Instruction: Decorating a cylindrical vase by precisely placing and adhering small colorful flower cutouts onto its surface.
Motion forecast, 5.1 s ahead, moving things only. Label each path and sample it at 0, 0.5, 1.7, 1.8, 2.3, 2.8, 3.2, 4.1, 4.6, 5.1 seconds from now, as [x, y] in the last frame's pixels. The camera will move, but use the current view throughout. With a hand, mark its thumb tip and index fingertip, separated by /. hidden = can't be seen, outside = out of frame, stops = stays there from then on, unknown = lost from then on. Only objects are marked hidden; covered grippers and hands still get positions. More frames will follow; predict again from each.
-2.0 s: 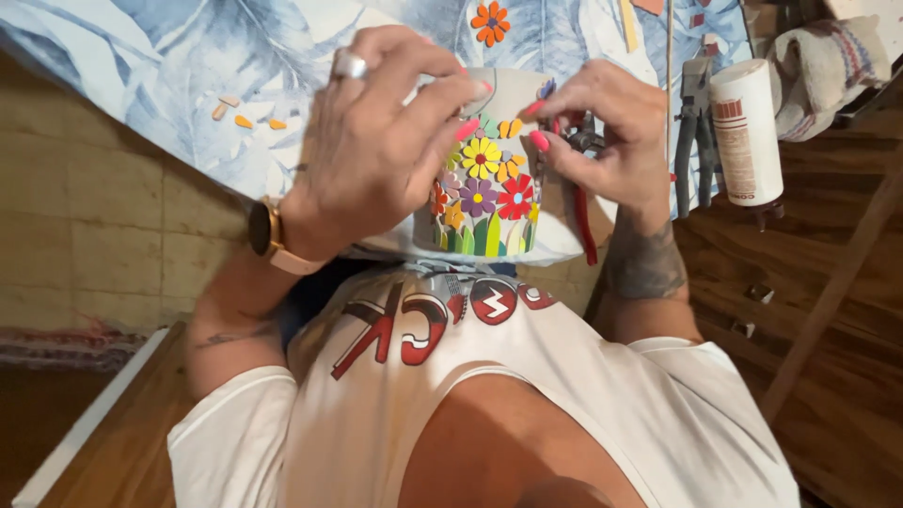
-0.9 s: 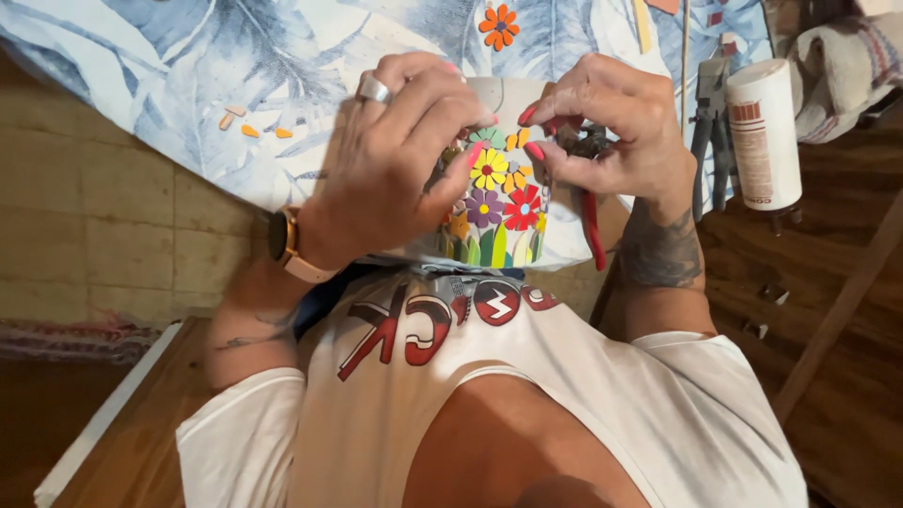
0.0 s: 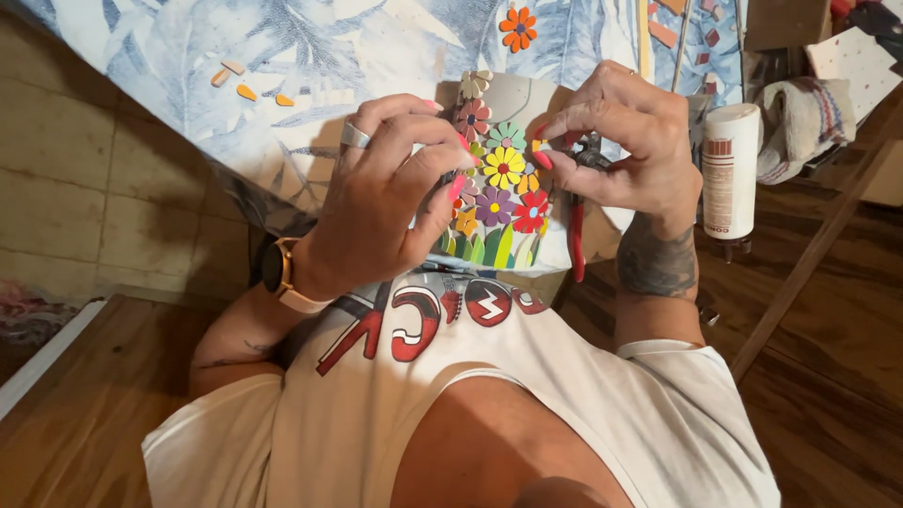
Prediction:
left hand: [452, 178]/[465, 157] [508, 230]/[501, 164] [509, 263]/[519, 162] [508, 264]/[517, 161] [508, 263]/[511, 159] [493, 256]/[489, 153] [492, 260]/[486, 154] [467, 267]/[461, 146] [168, 108]/[170, 69] [228, 113]/[228, 89]
right hand: [537, 146]/[541, 133] [540, 153]/[538, 138] [540, 147]/[541, 140] [540, 148]/[541, 139] [541, 145]/[543, 139] [561, 131]/[564, 113] [549, 145]/[555, 133] [653, 163]/[652, 156] [385, 305]/[375, 309] [292, 116]/[296, 107]

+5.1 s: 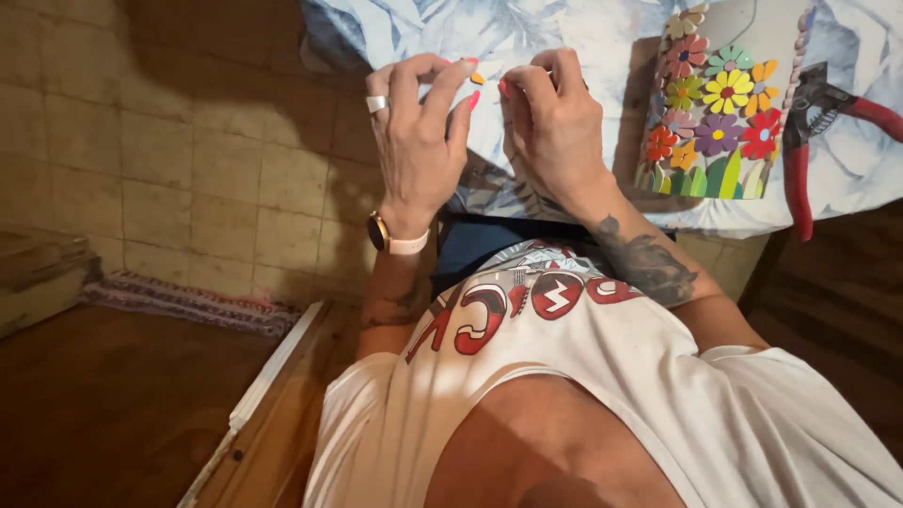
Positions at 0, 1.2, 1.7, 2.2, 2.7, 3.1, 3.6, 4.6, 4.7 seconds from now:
yellow-orange petal tile: [477, 78] [682, 86] [697, 72] [695, 83] [698, 85] [703, 86] [747, 92] hidden hidden
yellow-orange petal tile: hidden [795, 67] [785, 59] [774, 66] [769, 72] [767, 71] [771, 70] hidden hidden
left hand: [463, 91]/[471, 65] [667, 89]/[662, 88] [680, 79]/[674, 75] [685, 90]/[676, 83] [692, 98]/[683, 82] [696, 99]/[689, 82] [743, 105]/[729, 88] outside outside/[875, 211]
right hand: [508, 85]/[511, 77] [791, 72]/[807, 55] [795, 53]/[806, 30] [786, 55]/[796, 44] [782, 64]/[791, 50] [780, 64]/[789, 49] [807, 56]/[808, 42] [839, 178]/[850, 173] [833, 181]/[852, 177]

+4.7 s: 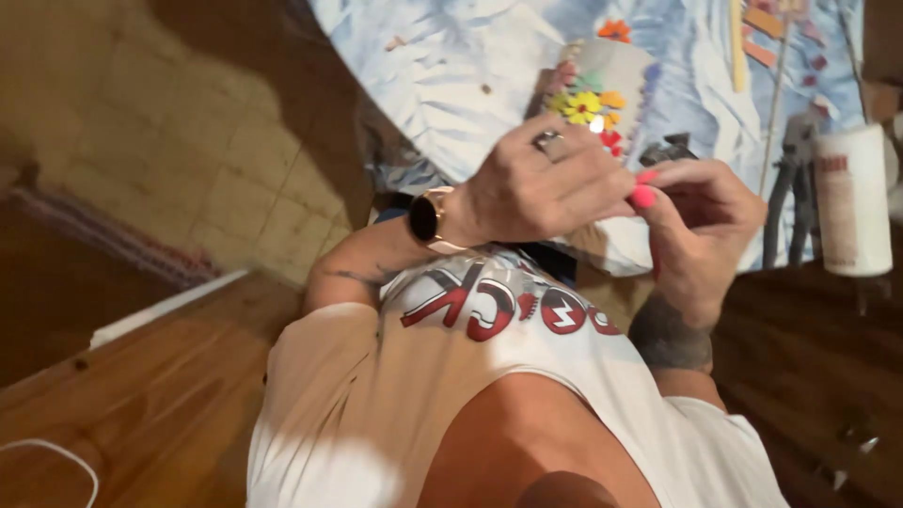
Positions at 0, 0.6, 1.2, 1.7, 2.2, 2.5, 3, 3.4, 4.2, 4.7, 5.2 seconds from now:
yellow-orange petal tile: hidden hidden hidden hidden hidden [638, 131] [680, 82] [668, 80] [624, 116] stops
yellow-orange petal tile: hidden hidden [404, 33] [421, 30] [438, 27] stops
left hand: [646, 207]/[626, 177] [412, 44]/[402, 30] [378, 38]/[377, 14] [345, 8]/outside [547, 58]/[535, 109] [638, 104]/[624, 148] [674, 75]/[638, 109] [666, 74]/[619, 106] [578, 131]/[587, 91] [572, 135]/[583, 91] [571, 133]/[584, 89]
right hand: [635, 181]/[650, 182] [489, 24]/[469, 24] [428, 32]/[423, 6] [387, 7]/outside [577, 97]/[559, 86] [666, 152]/[641, 149] [692, 100]/[693, 96] [667, 104]/[672, 87] [633, 118]/[638, 107] stops

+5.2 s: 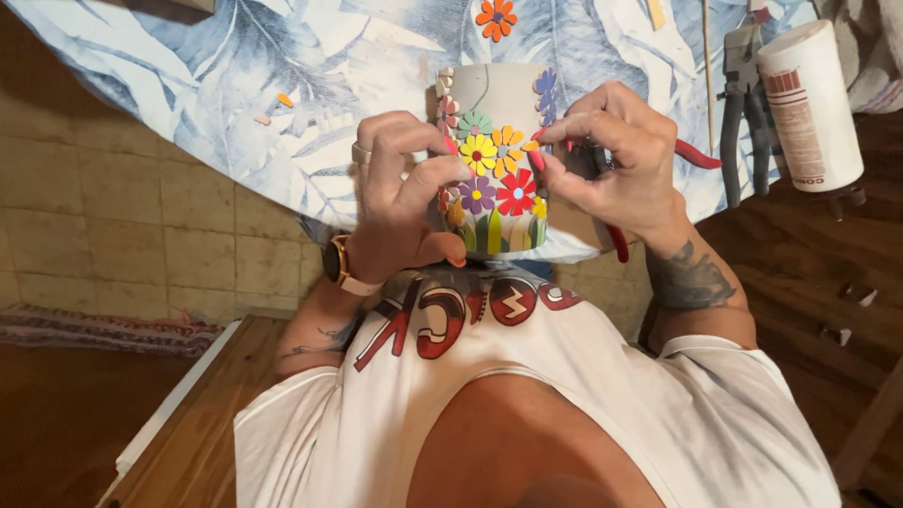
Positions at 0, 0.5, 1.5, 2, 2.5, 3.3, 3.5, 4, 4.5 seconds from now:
left hand: [457, 260]/[465, 165] [454, 265]/[461, 167] [472, 249]/[489, 123] [507, 253]/[510, 128] [515, 262]/[507, 128] [516, 257]/[505, 133] [515, 257]/[505, 131] [510, 258]/[510, 128] [507, 256]/[510, 129]
right hand: [536, 149]/[546, 135] [536, 151]/[549, 132] [536, 145]/[544, 135] [531, 147]/[542, 135] [534, 146]/[545, 132] [532, 146]/[544, 131] [532, 147]/[544, 134] [543, 155]/[542, 151] [529, 163]/[527, 157]

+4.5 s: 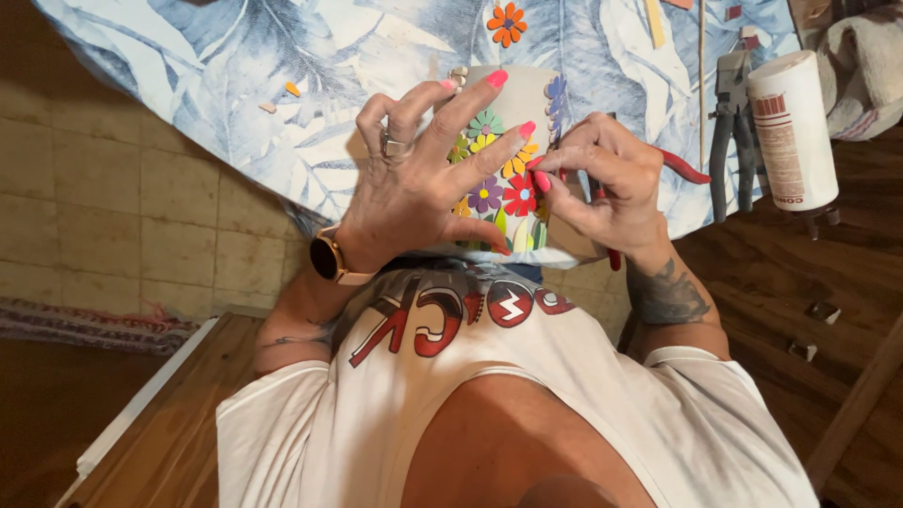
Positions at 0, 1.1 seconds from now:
right hand: [538, 166]/[537, 161] [546, 149]/[551, 140]

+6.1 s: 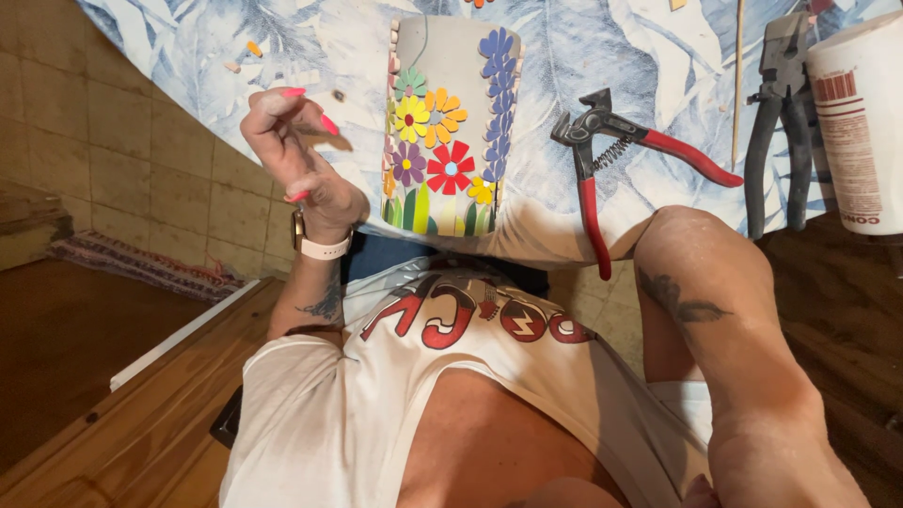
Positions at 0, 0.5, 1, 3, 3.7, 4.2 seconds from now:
left hand: [291, 201]/[298, 101] [293, 195]/[300, 96] [295, 213]/[311, 105] [293, 197]/[326, 150] [277, 215]/[327, 145] [279, 218]/[329, 149]

